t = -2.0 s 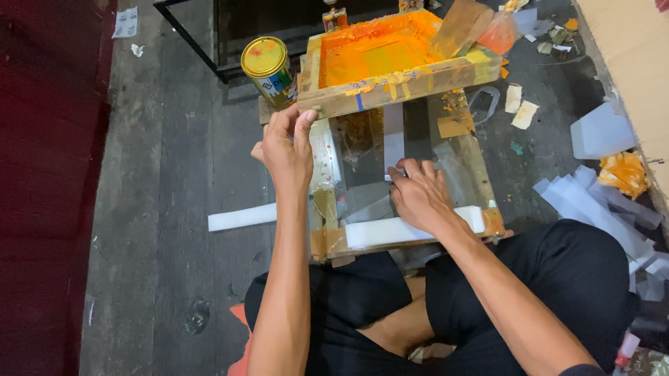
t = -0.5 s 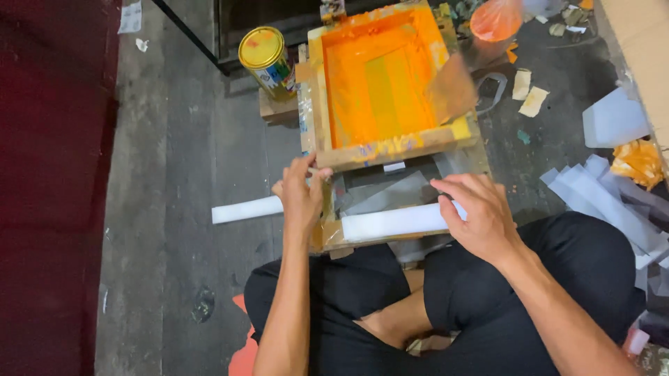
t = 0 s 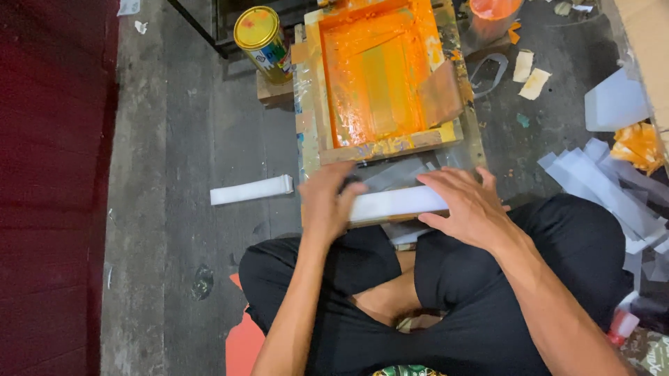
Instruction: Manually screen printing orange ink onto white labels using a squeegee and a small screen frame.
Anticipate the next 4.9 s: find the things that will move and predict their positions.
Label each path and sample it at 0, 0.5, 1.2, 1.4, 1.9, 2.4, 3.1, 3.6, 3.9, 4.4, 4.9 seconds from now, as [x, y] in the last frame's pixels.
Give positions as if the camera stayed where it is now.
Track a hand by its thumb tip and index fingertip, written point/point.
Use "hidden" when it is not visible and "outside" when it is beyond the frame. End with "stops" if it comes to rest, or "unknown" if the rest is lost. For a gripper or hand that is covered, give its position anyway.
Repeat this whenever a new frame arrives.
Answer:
wooden squeegee: [440, 94] [440, 94] [440, 94] [440, 94] [440, 94] [440, 94] [380, 44] [377, 79] [383, 121] [383, 132] [378, 127]
left hand: [368, 187]/[354, 163] [366, 221]/[371, 197] [367, 203]/[359, 200] [376, 236]/[367, 198] [362, 229]/[357, 200] [350, 193]/[336, 168] [349, 73]/[337, 54] [354, 99]/[360, 82] [361, 139]/[363, 122] [368, 148]/[362, 144] [359, 139]/[363, 136]
right hand: [419, 214]/[422, 179] [431, 222]/[416, 197] [412, 217]/[413, 188] [423, 221]/[414, 193] [414, 224]/[414, 191] [437, 155]/[449, 137] [389, 58]/[386, 43] [385, 86]/[378, 76] [394, 129]/[390, 117] [392, 139]/[395, 128] [397, 128]/[389, 119]

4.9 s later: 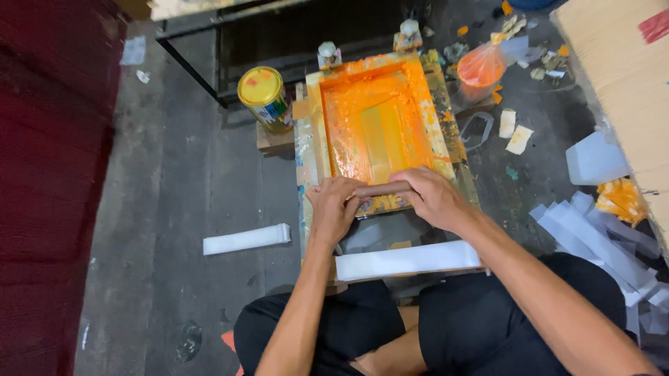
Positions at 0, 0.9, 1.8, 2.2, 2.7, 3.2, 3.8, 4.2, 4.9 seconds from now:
wooden squeegee: [384, 189] [382, 148] [385, 193] [384, 192] [377, 122] [382, 143] [384, 194] [384, 196] [380, 177]
left hand: [364, 197]/[367, 194] [357, 154]/[363, 144] [369, 204]/[366, 201] [365, 205]/[364, 200] [353, 132]/[357, 118] [354, 149]/[361, 142] [363, 204]/[364, 200] [363, 205]/[363, 203] [355, 187]/[361, 179]
right hand: [402, 189]/[394, 180] [405, 151]/[394, 141] [401, 198]/[406, 193] [400, 197]/[401, 188] [394, 122]/[391, 112] [403, 140]/[391, 133] [403, 200]/[404, 189] [399, 200]/[403, 191] [401, 181]/[393, 167]

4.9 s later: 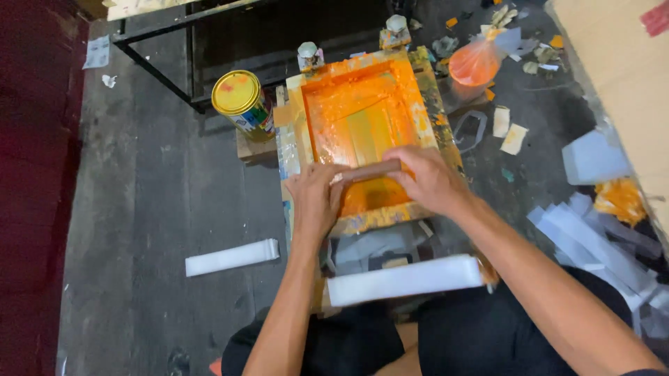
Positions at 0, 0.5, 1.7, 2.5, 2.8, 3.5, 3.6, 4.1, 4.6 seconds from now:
wooden squeegee: [371, 170] [364, 106] [376, 205] [362, 114] [363, 108] [382, 196] [382, 198] [378, 202] [363, 133]
left hand: [345, 181]/[351, 173] [338, 113]/[342, 101] [352, 215]/[355, 207] [334, 118]/[342, 111] [334, 116]/[342, 104] [354, 206]/[358, 196] [354, 208]/[356, 199] [356, 214]/[358, 197] [339, 138]/[342, 130]
right hand: [393, 174]/[385, 160] [379, 109]/[374, 92] [390, 210]/[390, 200] [383, 114]/[373, 98] [379, 100]/[370, 94] [394, 204]/[395, 194] [393, 207]/[394, 195] [390, 207]/[386, 191] [385, 136]/[372, 120]

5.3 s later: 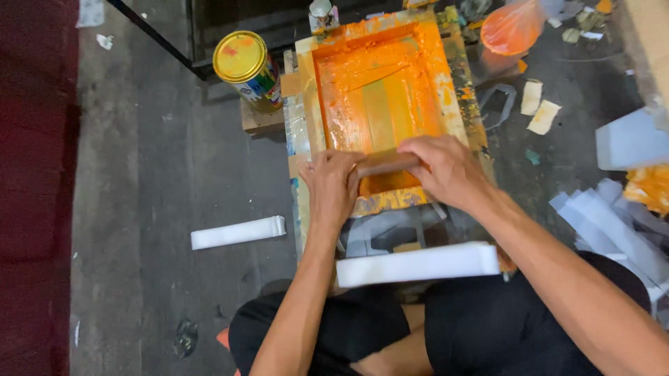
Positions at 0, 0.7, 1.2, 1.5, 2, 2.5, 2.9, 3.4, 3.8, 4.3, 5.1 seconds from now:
wooden squeegee: [387, 163] [392, 202] [387, 172] [377, 101] [382, 143] [392, 198] [388, 199] [383, 182] [376, 108] [382, 166] [389, 208]
left hand: [355, 172]/[366, 159] [367, 207]/[371, 202] [360, 181]/[370, 168] [351, 109]/[356, 93] [349, 148]/[363, 138] [360, 206]/[374, 197] [361, 207]/[372, 198] [353, 191]/[363, 182] [348, 114]/[353, 98] [351, 175]/[363, 165] [363, 214]/[372, 204]
right hand: [414, 165]/[400, 153] [414, 206]/[406, 193] [413, 171]/[401, 159] [401, 99]/[392, 85] [408, 140]/[393, 133] [414, 201]/[411, 196] [415, 201]/[406, 196] [418, 181]/[400, 170] [406, 110]/[390, 94] [409, 166]/[395, 153] [414, 211]/[407, 203]

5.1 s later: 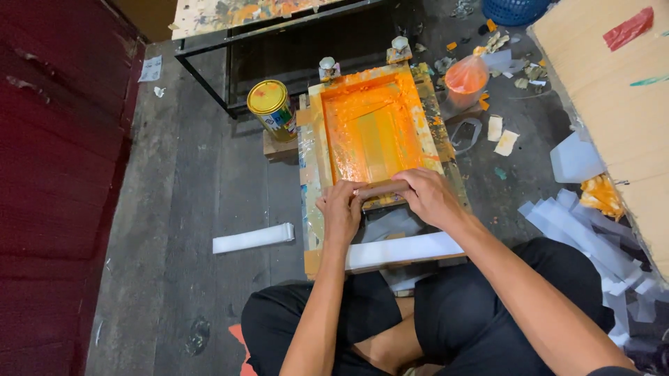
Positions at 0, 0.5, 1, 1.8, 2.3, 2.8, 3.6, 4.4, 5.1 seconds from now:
wooden squeegee: [382, 189] [383, 180] [374, 127] [382, 194] [381, 197] [385, 195] [374, 142] [382, 197] [428, 158]
left hand: [361, 196]/[368, 187] [360, 184]/[362, 183] [347, 119]/[351, 107] [358, 205]/[364, 194] [357, 207]/[365, 196] [357, 199]/[361, 192] [343, 137]/[350, 124] [359, 203]/[365, 200] [350, 191]/[331, 172]
right hand: [400, 189]/[395, 183] [400, 173]/[397, 171] [381, 112]/[379, 102] [400, 193]/[398, 194] [398, 199]/[395, 195] [400, 189]/[396, 187] [384, 128]/[378, 124] [395, 196]/[396, 195] [418, 166]/[432, 173]

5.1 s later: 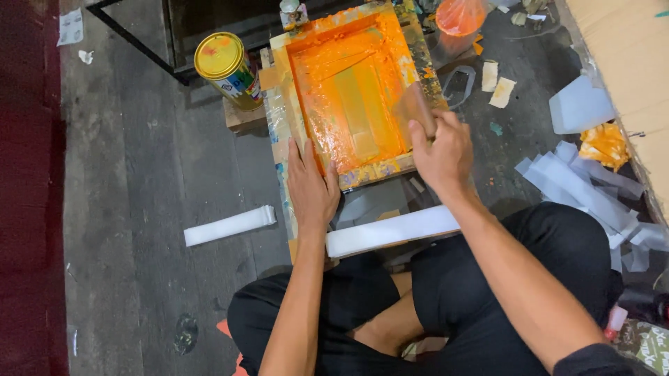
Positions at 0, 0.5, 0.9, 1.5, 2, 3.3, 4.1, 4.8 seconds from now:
wooden screen frame with orange ink: [349, 96] [349, 96] [349, 96] [352, 105] [356, 83] [346, 98] [344, 105] [344, 105]
single white label strip: hidden hidden hidden hidden [367, 161] [353, 225] [214, 196] [214, 195]
left hand: [333, 161]/[309, 139] [374, 165]/[354, 131] [446, 159]/[439, 125] [327, 193]/[300, 177] [301, 155]/[270, 137] [308, 187]/[293, 172] [188, 200]/[176, 192] [191, 179]/[176, 175]
right hand: [409, 126]/[425, 133] [420, 136]/[441, 106] [437, 127]/[436, 101] [425, 178]/[419, 166] [382, 200]/[376, 180] [417, 188]/[416, 187] [257, 176]/[243, 165] [247, 180]/[245, 166]

